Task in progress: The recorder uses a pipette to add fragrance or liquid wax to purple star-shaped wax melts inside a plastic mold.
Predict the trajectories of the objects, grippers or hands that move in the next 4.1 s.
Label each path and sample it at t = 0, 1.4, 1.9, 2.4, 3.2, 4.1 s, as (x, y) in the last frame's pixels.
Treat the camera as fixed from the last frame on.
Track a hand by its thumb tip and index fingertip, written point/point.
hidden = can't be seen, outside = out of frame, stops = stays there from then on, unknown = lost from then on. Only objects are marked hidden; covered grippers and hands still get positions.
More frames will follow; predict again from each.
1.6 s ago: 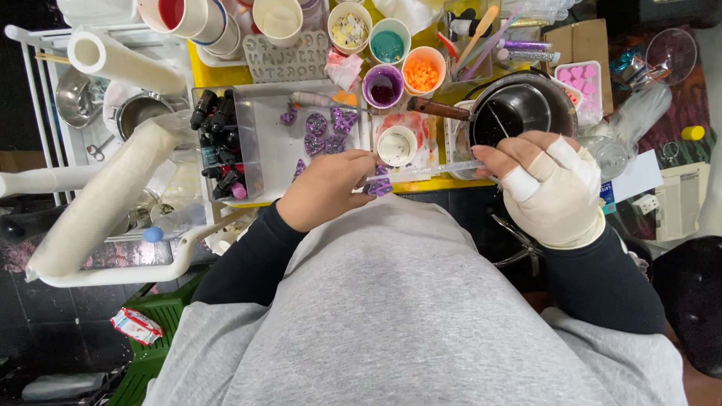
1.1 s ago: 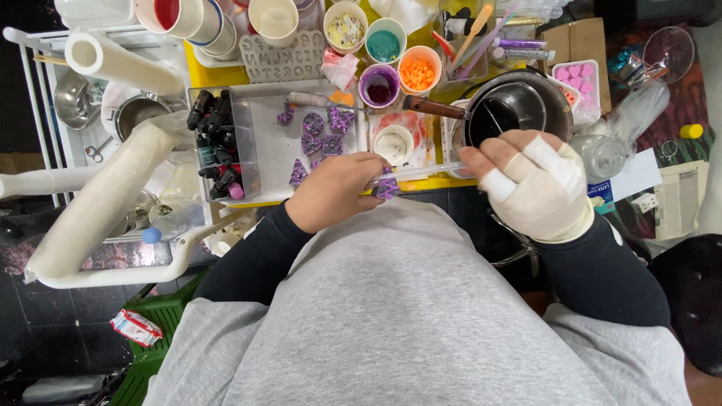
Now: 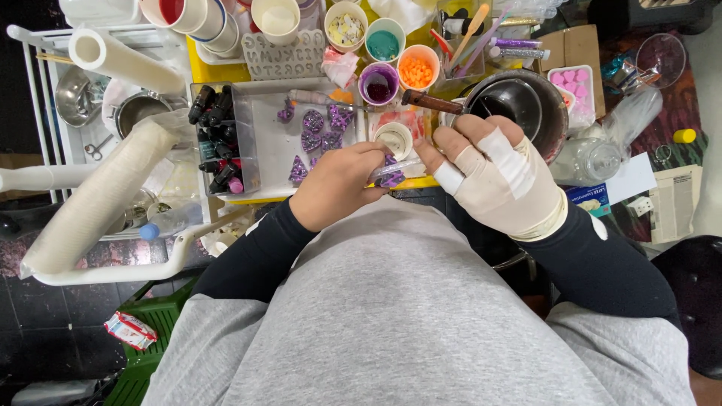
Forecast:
clear plastic pipette: (408, 164) (435, 146) (433, 154) (435, 157) (436, 154) (444, 155)
purple glittery wax melt: (389, 174) (369, 147) stops
left hand: (381, 190)/(382, 164) (369, 164)/(341, 161) (368, 160)/(340, 162) (370, 160)/(338, 164) (361, 158)/(343, 162) (368, 162)/(340, 162)
right hand: (448, 170)/(422, 140) (480, 149)/(474, 141) (473, 158)/(467, 143) (466, 160)/(472, 151) (466, 161)/(471, 151) (481, 156)/(484, 149)

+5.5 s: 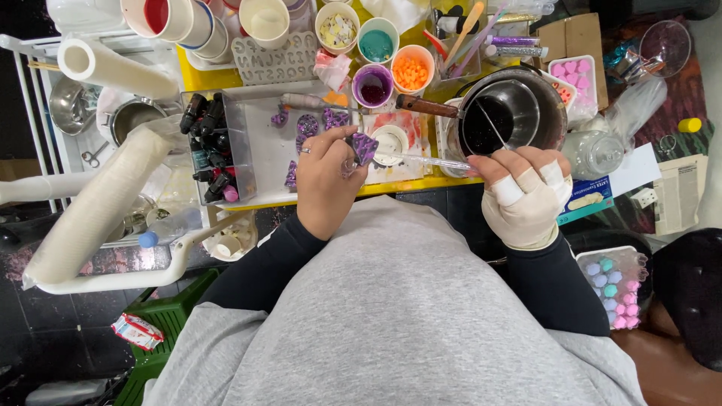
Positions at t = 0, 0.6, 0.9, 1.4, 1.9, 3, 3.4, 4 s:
clear plastic pipette: (433, 161) (421, 154) (428, 152) (452, 153) (436, 162) (427, 167) (404, 177) (387, 173)
purple glittery wax melt: (363, 148) (369, 152) (369, 154) (367, 155) (368, 156) (368, 161) (370, 161) (362, 157)
left hand: (361, 167)/(348, 163) (371, 169)/(341, 169) (373, 172)/(339, 172) (370, 171)/(338, 172) (369, 174)/(342, 174) (365, 178)/(350, 178) (367, 177)/(360, 172) (357, 177)/(352, 170)
right hand: (479, 169)/(472, 161) (459, 158)/(459, 149) (462, 157)/(466, 152) (492, 160)/(492, 151) (467, 159)/(471, 157) (462, 166)/(460, 157) (429, 172)/(418, 160) (414, 179)/(398, 152)

